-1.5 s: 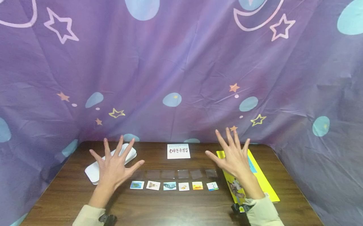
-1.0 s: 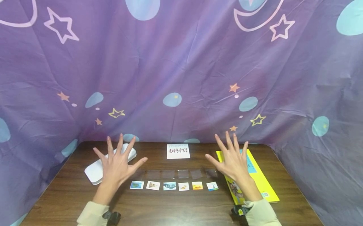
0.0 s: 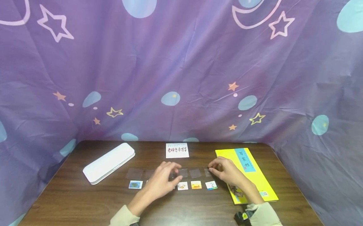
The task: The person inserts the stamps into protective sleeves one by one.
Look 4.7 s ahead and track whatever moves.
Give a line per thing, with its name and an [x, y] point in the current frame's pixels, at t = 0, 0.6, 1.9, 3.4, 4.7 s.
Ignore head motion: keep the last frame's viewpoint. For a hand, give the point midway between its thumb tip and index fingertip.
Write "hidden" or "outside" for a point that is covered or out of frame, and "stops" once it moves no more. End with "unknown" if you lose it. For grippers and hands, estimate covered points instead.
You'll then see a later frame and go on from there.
white stamp with blue-green picture: [211, 185] [211, 185] [213, 182] [177, 175] [177, 177]
clear plastic sleeve: [209, 172] [209, 172] [210, 170] [187, 175] [186, 178]
left hand: [187, 171] [213, 181] [217, 180] [183, 174] [183, 178]
right hand: [214, 167] [213, 170] [214, 168] [195, 174] [194, 177]

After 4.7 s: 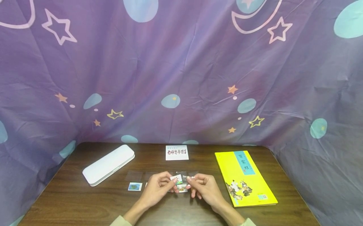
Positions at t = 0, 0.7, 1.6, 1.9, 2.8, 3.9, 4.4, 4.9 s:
white stamp with blue-green picture: [176, 179] [177, 180] [177, 181] [178, 181] [179, 182] [182, 183] [183, 183] [185, 184]

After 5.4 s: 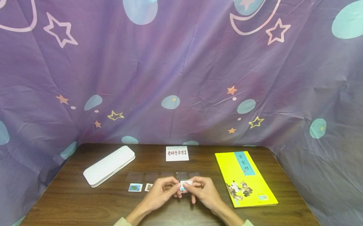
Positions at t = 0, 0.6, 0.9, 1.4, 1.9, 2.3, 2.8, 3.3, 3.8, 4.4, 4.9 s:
white stamp with blue-green picture: [186, 185] [185, 186] [189, 184] [207, 183] [208, 186] stops
yellow-orange stamp: hidden hidden [196, 188] [196, 188] [196, 188] [196, 189] [199, 184] [199, 184] [199, 184] [197, 183] [182, 176]
clear plastic sleeve: [187, 185] [186, 186] [190, 184] [207, 183] [208, 186] stops
left hand: [187, 185] [187, 185] [192, 183] [198, 186] [201, 185] [201, 188] [204, 184] [204, 184] [203, 184] [202, 183] [187, 176]
right hand: [189, 183] [191, 179] [195, 179] [210, 179] [212, 181] [212, 182] [212, 182] [202, 173] [200, 174] [200, 166] [196, 172]

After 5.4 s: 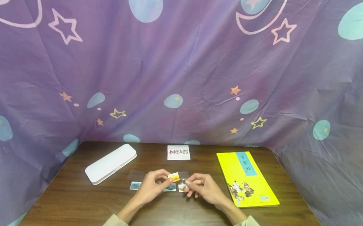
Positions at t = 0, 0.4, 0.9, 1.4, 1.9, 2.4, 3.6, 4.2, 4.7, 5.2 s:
yellow-orange stamp: [174, 177] [175, 178] [175, 177] [176, 179] [176, 180] [177, 182] stops
left hand: [179, 177] [179, 178] [179, 177] [180, 179] [182, 181] [183, 182] [183, 184] stops

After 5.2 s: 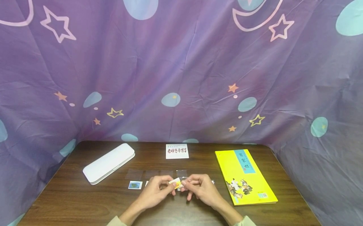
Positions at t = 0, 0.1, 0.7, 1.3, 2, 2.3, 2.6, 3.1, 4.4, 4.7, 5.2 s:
yellow-orange stamp: [176, 183] [176, 183] [176, 183] [177, 184] [179, 182] [180, 183] [180, 181] [180, 181] [182, 182] [183, 178] [193, 173]
clear plastic sleeve: [184, 182] [184, 182] [184, 181] [184, 182] [183, 182] [182, 183] [181, 181] [181, 181] [182, 182] [184, 178] [193, 173]
left hand: [183, 184] [183, 184] [183, 184] [184, 184] [182, 181] [182, 182] [181, 181] [181, 179] [183, 182] [185, 179] [189, 179]
right hand: [188, 183] [188, 183] [188, 181] [187, 182] [188, 180] [186, 181] [185, 179] [186, 180] [185, 179] [189, 173] [198, 170]

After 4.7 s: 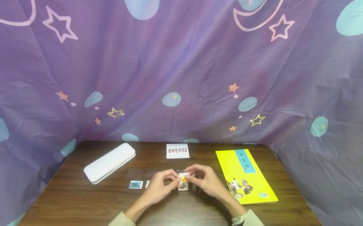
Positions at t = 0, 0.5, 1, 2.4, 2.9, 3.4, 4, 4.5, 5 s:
yellow-orange stamp: [184, 178] [193, 173] [197, 173] [195, 185] [195, 186] [195, 186] [195, 186] [195, 186] hidden
white stamp with small orange figure: [183, 186] [183, 186] [183, 186] [184, 187] [186, 182] [186, 179] [184, 176] [176, 174] [169, 175]
clear plastic sleeve: [184, 178] [193, 173] [197, 173] [195, 185] [195, 186] [195, 186] [195, 186] [195, 186] hidden
clear plastic sleeve: [182, 173] [182, 173] [182, 173] [182, 173] [182, 173] [185, 172] [185, 169] [186, 172] [181, 181]
left hand: [186, 178] [189, 179] [190, 182] [190, 183] [190, 180] [189, 176] [188, 174] [180, 171] [173, 172]
right hand: [190, 173] [198, 169] [201, 170] [200, 182] [195, 174] [191, 172] [191, 168] [192, 168] [189, 180]

